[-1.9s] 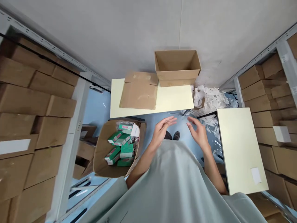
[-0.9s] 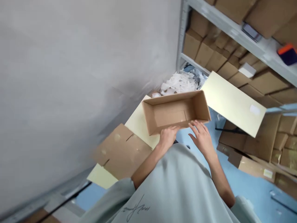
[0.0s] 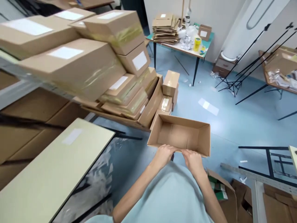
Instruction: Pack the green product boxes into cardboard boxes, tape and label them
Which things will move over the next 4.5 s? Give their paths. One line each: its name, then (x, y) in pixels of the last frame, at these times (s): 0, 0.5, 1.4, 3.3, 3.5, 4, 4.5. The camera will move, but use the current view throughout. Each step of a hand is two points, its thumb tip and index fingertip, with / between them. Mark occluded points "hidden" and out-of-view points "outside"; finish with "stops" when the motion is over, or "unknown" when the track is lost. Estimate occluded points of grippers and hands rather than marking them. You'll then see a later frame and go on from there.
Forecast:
open cardboard box: (180, 134) (193, 97) (192, 72) (176, 90) stops
crumpled white paper ball: (200, 82) (200, 82) (200, 82) (191, 82) (185, 85) stops
crumpled white paper ball: (190, 85) (190, 85) (190, 85) (190, 85) (190, 85) (185, 81) (181, 85)
left hand: (172, 152)/(177, 152) (186, 97)/(189, 99) (190, 67)/(191, 69) (179, 85)/(181, 85) stops
right hand: (184, 154)/(179, 152) (193, 100)/(190, 102) (195, 66)/(194, 68) (191, 82)/(190, 82) (186, 82)/(185, 82) (185, 82)/(183, 81) (181, 82)/(180, 81)

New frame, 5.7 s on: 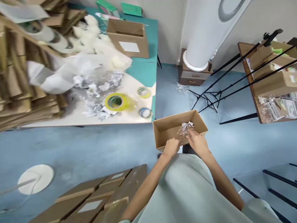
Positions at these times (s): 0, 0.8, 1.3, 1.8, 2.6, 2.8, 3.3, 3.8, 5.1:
open cardboard box: (179, 130) (173, 89) (166, 95) (169, 97) (181, 89) (183, 91) (183, 104) (123, 174) (82, 142)
small clear plastic scrap: (183, 131) (178, 90) (174, 93) (175, 95) hidden hidden hidden hidden hidden
large clear plastic wrap: (182, 89) (182, 89) (182, 89) (176, 85) (194, 78) (194, 81) (186, 103) (124, 171) (84, 142)
bunch of crumpled paper scraps: (98, 110) (98, 110) (98, 110) (98, 110) (98, 110) (98, 110) (98, 110) (98, 110) (93, 124)
left hand: (179, 143)/(180, 143) (172, 94)/(175, 95) (168, 97)/(170, 98) (170, 99)/(173, 100) (184, 97)/(187, 98) (187, 101)/(190, 100) (192, 116)/(193, 115) (136, 192)/(144, 180) (77, 154)/(87, 152)
right hand: (188, 136)/(187, 130) (187, 85)/(188, 80) (176, 91)/(177, 85) (178, 88)/(176, 88) (188, 86)/(185, 87) (199, 77)/(196, 73) (191, 104)/(189, 108) (134, 164)/(138, 163) (91, 133)/(90, 128)

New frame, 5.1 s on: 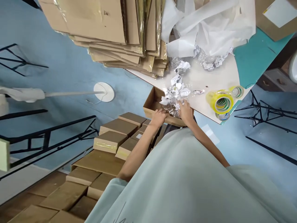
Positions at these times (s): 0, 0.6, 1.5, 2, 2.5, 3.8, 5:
bunch of crumpled paper scraps: (174, 93) (166, 107) (166, 106) (163, 104) (166, 108) (168, 110) (168, 110)
wad of clear plastic and paper: (213, 61) (213, 61) (213, 61) (213, 61) (213, 61) (161, 101) (164, 107)
right hand: (180, 108)/(178, 101) (179, 99)/(184, 90) (168, 93)/(168, 87) (176, 99)/(173, 95) (173, 94)/(175, 85) (171, 119)/(170, 116) (172, 105)/(173, 96)

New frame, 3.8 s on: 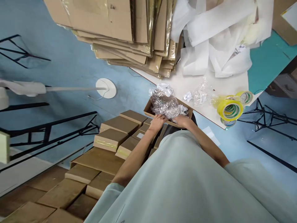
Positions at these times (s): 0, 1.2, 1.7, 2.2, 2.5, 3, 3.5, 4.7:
wad of clear plastic and paper: (165, 102) (167, 108) (169, 109) (168, 109) (171, 108) (172, 105) (171, 106) (167, 106)
white foam wrap sheets: (216, 40) (216, 40) (216, 40) (216, 40) (217, 44) (208, 41) (208, 50) (208, 50)
right hand: (174, 121)/(174, 119) (177, 107)/(179, 98) (171, 117)/(171, 114) (183, 113)/(183, 108) (222, 73)/(221, 65) (221, 61)/(220, 46) (233, 55)/(234, 49) (178, 114)/(175, 101)

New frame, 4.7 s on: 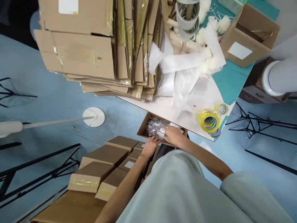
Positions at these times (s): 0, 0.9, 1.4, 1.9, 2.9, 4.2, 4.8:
open cardboard box: (162, 130) (158, 129) (159, 129) (155, 127) (159, 128) (162, 128) (161, 132)
bunch of crumpled paper scraps: (159, 128) (160, 129) (161, 130) (157, 127) (160, 128) (166, 128) (164, 132)
wad of clear plastic and paper: (155, 127) (153, 127) (153, 129) (149, 128) (152, 126) (159, 127) (156, 133)
white foam wrap sheets: (182, 79) (178, 93) (174, 90) (179, 81) (179, 96) stops
small white foam piece: hidden (201, 85) (201, 85) (201, 85) (201, 85) (195, 61) (197, 72)
left hand: (157, 143)/(162, 142) (154, 141)/(159, 140) (154, 141)/(160, 140) (151, 140)/(156, 138) (155, 141)/(159, 140) (159, 139)/(164, 138) (162, 145)/(167, 142)
right hand: (164, 133)/(161, 121) (168, 108)/(165, 105) (165, 70)/(168, 72) (169, 66)/(171, 62) (161, 125)/(157, 121) (196, 65)/(197, 61) (197, 61)/(195, 61)

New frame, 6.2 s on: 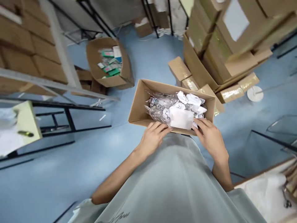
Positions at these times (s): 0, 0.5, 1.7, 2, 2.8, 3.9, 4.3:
open cardboard box: (172, 108) (115, 55) outside outside outside outside outside
bunch of crumpled paper scraps: (182, 107) (114, 42) outside outside outside outside outside
wad of clear plastic and paper: (162, 107) (103, 56) outside outside outside hidden hidden
small white foam piece: (181, 118) (117, 56) outside outside outside hidden hidden
left hand: (161, 132)/(172, 129) (109, 76)/(119, 69) outside outside outside outside (48, 19)/(48, 22)
right hand: (194, 128)/(188, 120) (125, 61)/(121, 60) outside outside outside outside (40, 9)/(41, 14)

